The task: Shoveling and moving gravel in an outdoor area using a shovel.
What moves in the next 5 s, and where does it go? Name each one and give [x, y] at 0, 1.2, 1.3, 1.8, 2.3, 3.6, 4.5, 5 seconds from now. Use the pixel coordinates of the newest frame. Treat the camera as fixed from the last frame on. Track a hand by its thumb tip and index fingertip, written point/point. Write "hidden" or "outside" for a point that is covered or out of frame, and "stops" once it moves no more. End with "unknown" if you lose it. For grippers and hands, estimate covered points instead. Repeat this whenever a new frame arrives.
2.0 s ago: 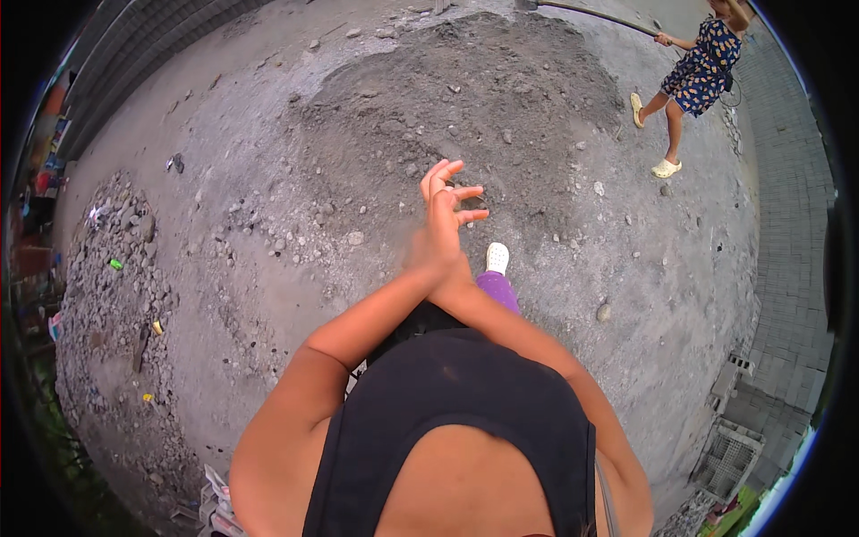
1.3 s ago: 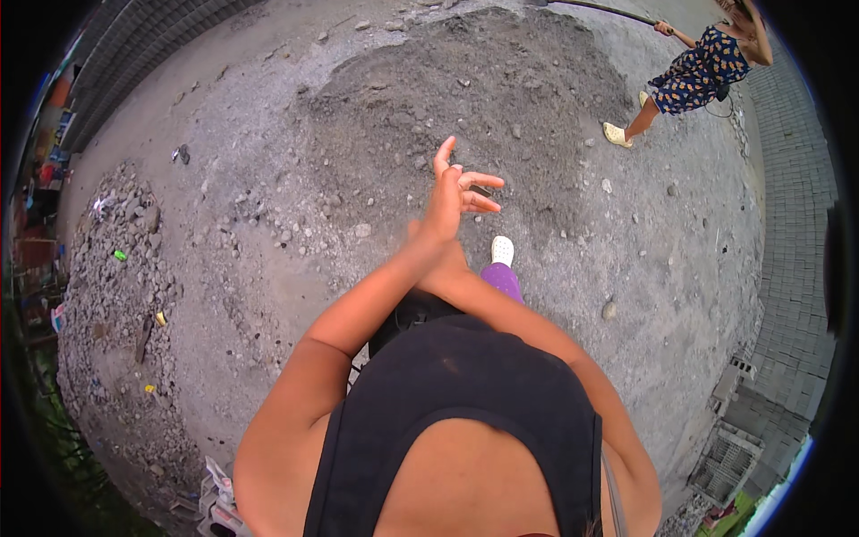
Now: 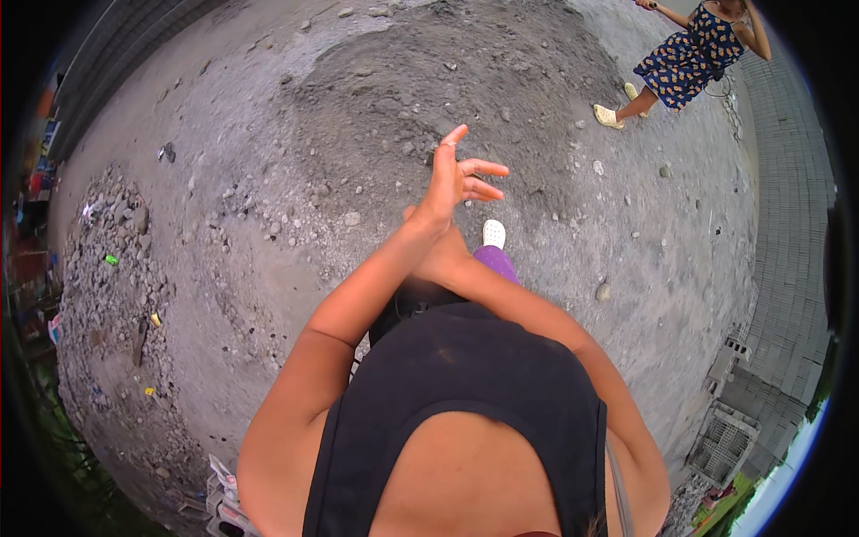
rusty D-handle shovel: hidden [421, 176] [427, 168] [442, 176] [457, 184] [466, 192] [458, 189] [487, 165]
left hand: [450, 137]/[461, 129] [438, 141]/[461, 135] [445, 140]/[467, 134] [446, 138]/[467, 133] [504, 205]/[500, 235] [540, 234]/[527, 235] [544, 221]/[538, 214] [379, 119]/[411, 96]
right hand: [397, 245]/[412, 228] [390, 246]/[404, 230] [393, 246]/[405, 230] [393, 248]/[404, 230] [394, 240]/[405, 225] [420, 239]/[416, 226] [414, 240]/[419, 228] [512, 195]/[528, 195]

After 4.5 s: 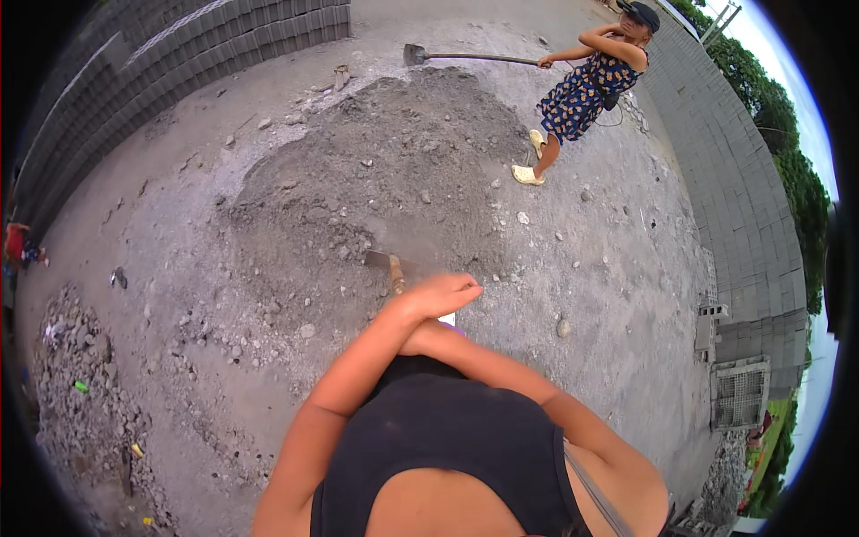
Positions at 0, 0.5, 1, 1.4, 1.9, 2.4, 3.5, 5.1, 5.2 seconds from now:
rusty D-handle shovel: [399, 282] [419, 254] [429, 255] [458, 250] [456, 252] [437, 261] [476, 287] [501, 316] [507, 323]
left hand: [480, 288]/[474, 284] [317, 233]/[341, 207] [347, 240]/[371, 218] [380, 236]/[408, 221] [391, 231]/[418, 221] [378, 259]/[398, 254] [387, 284]/[432, 266] [318, 383]/[344, 370] [346, 342]/[370, 336]
right hand: [372, 336]/[373, 325] [447, 274]/[461, 269] [448, 288]/[462, 282] [478, 291]/[488, 286] [472, 294]/[481, 285] [456, 322]/[468, 315] [502, 281]/[515, 250] [580, 341]/[562, 356] [560, 343]/[544, 356]

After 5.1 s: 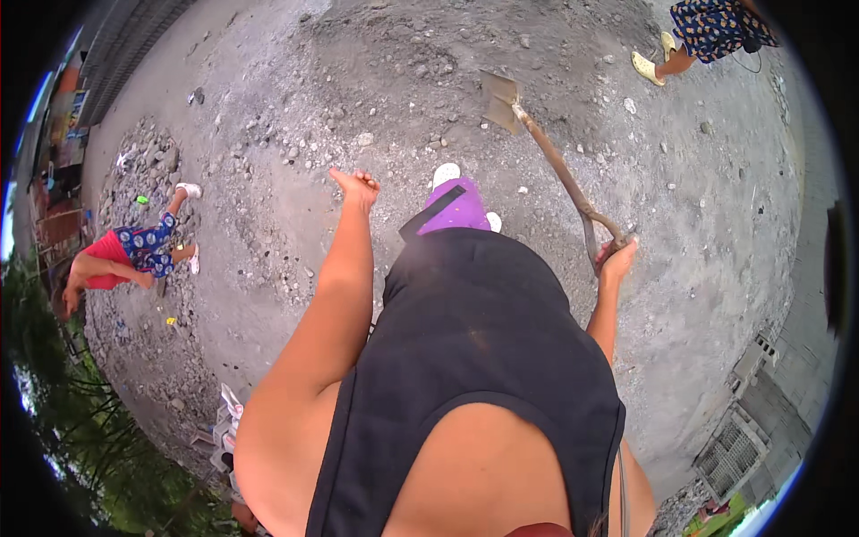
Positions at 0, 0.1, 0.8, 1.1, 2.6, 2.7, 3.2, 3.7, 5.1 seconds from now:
rusty D-handle shovel: [552, 158] [548, 157] [520, 142] [514, 125] [538, 245] [533, 238] [461, 108] [423, 150] [437, 226]
left hand: [330, 168]/[366, 165] [366, 129]/[400, 134] [449, 114]/[501, 123] [431, 93]/[468, 84] [534, 239]/[545, 242] [530, 228]/[540, 229] [453, 101]/[459, 99] [424, 112]/[430, 116] [441, 210]/[445, 212]
right hand: [634, 236]/[606, 243] [605, 213]/[583, 222] [576, 247]/[588, 238] [664, 256]/[663, 242] [603, 398]/[581, 394] [605, 357]/[583, 353] [558, 201]/[539, 198] [453, 295]/[439, 286] [440, 394]/[424, 386]

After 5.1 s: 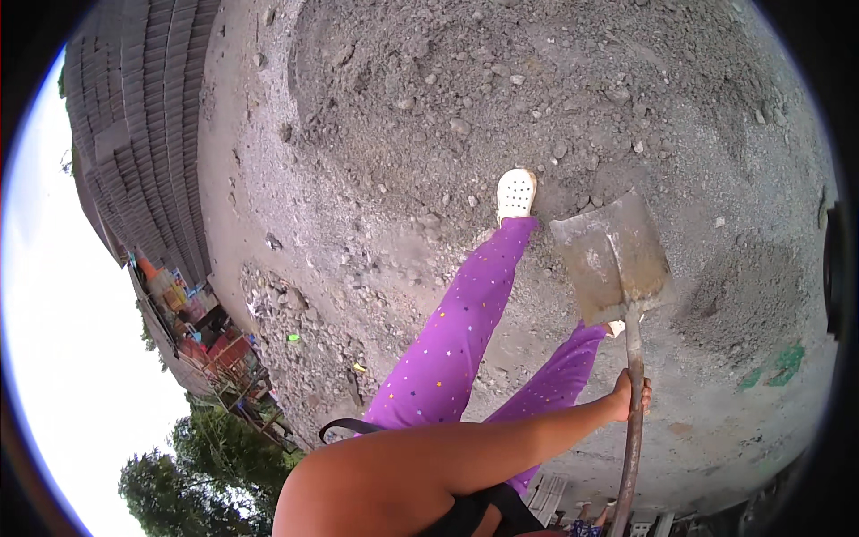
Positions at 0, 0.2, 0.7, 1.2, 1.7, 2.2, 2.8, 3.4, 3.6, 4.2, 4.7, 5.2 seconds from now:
rusty D-handle shovel: [636, 379] [570, 195] [442, 169] [553, 321] [613, 381] [604, 373] [543, 375] [513, 392] [517, 385] [528, 290] [556, 279] [586, 214]
left hand: [637, 364]/[645, 378] [543, 156]/[554, 156] [411, 118]/[420, 116] [541, 260]/[559, 272] [641, 343]/[636, 357] [594, 360]/[622, 372] [529, 300]/[549, 309] [520, 303]/[521, 310] [532, 306]/[527, 317] [551, 261]/[548, 275] [575, 249]/[573, 260] [554, 204]/[574, 221]
right hand: outside [707, 435]/[686, 440] [599, 357]/[572, 359] [586, 477]/[572, 477] [509, 480]/[504, 483] [569, 495]/[555, 499] [591, 515]/[583, 516] [529, 528]/[525, 527] [536, 526]/[533, 525] [566, 475]/[567, 477] [629, 428]/[627, 427] [700, 320]/[696, 320]

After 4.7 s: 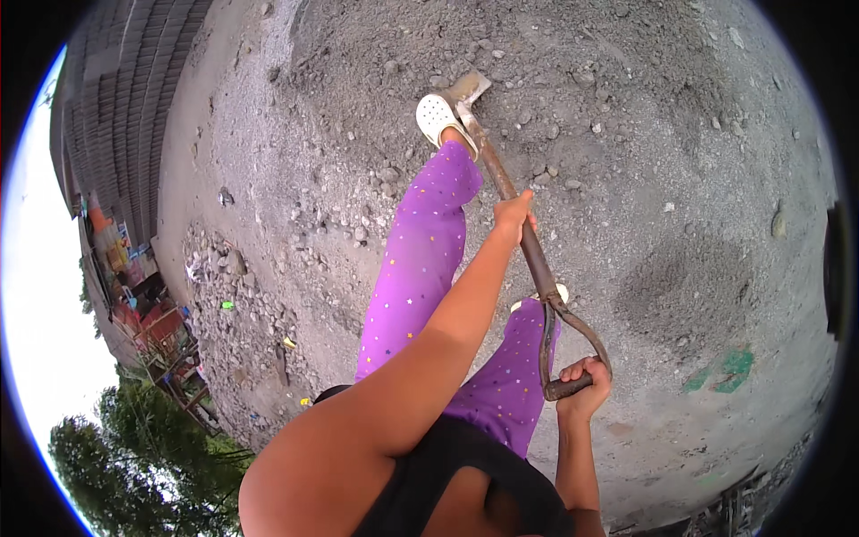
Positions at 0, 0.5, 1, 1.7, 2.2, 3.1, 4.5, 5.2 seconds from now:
rusty D-handle shovel: [511, 201] [543, 161] [525, 168] [549, 287] [596, 347] [585, 284] [559, 283] [584, 334]
left hand: [530, 187]/[527, 200] [513, 146]/[529, 173] [494, 165]/[525, 169] [557, 281]/[567, 297] [587, 374]/[589, 392] [593, 311]/[596, 322] [563, 283]/[571, 308] [580, 361]/[575, 384]
right hand: [592, 358]/[589, 359] [652, 275]/[648, 276] [639, 310]/[641, 311] [583, 417]/[584, 418] [496, 471]/[495, 475] [590, 495]/[585, 501] [530, 423]/[524, 427] [465, 443]/[461, 444]

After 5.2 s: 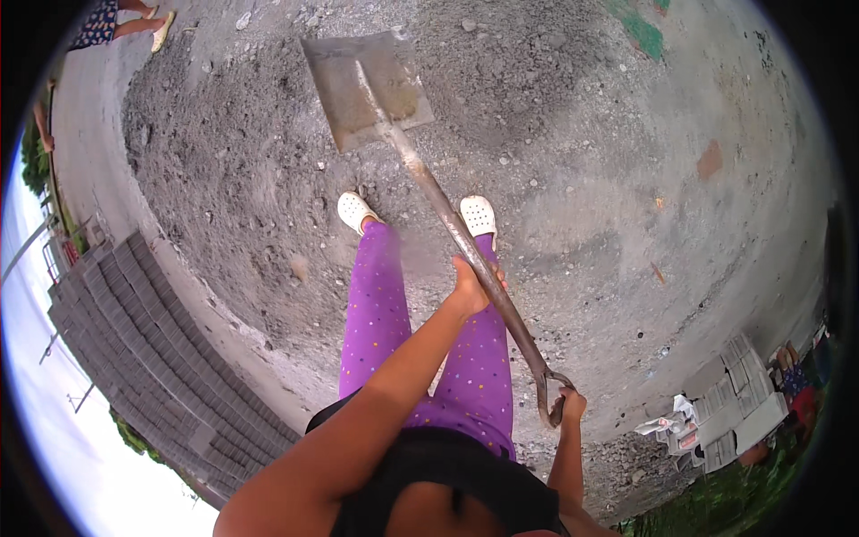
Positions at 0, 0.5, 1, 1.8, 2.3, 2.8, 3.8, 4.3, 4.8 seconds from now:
rusty D-handle shovel: [456, 228] [377, 258] [420, 163] [370, 233] [499, 253] [414, 256] [279, 183] [336, 247] [470, 249]
left hand: [460, 249]/[489, 261] [383, 244]/[385, 255] [437, 162]/[433, 165] [369, 238]/[384, 230] [483, 295]/[519, 308] [428, 260]/[435, 269] [293, 178]/[286, 177] [336, 245]/[342, 240] [457, 262]/[481, 268]
right hand: [556, 388]/[557, 392] [549, 361]/[552, 361] [649, 266]/[645, 278] [528, 283]/[528, 288] [575, 423]/[576, 427] [572, 392]/[569, 397] [330, 144]/[333, 148] [468, 268]/[469, 269] [549, 400]/[550, 402]

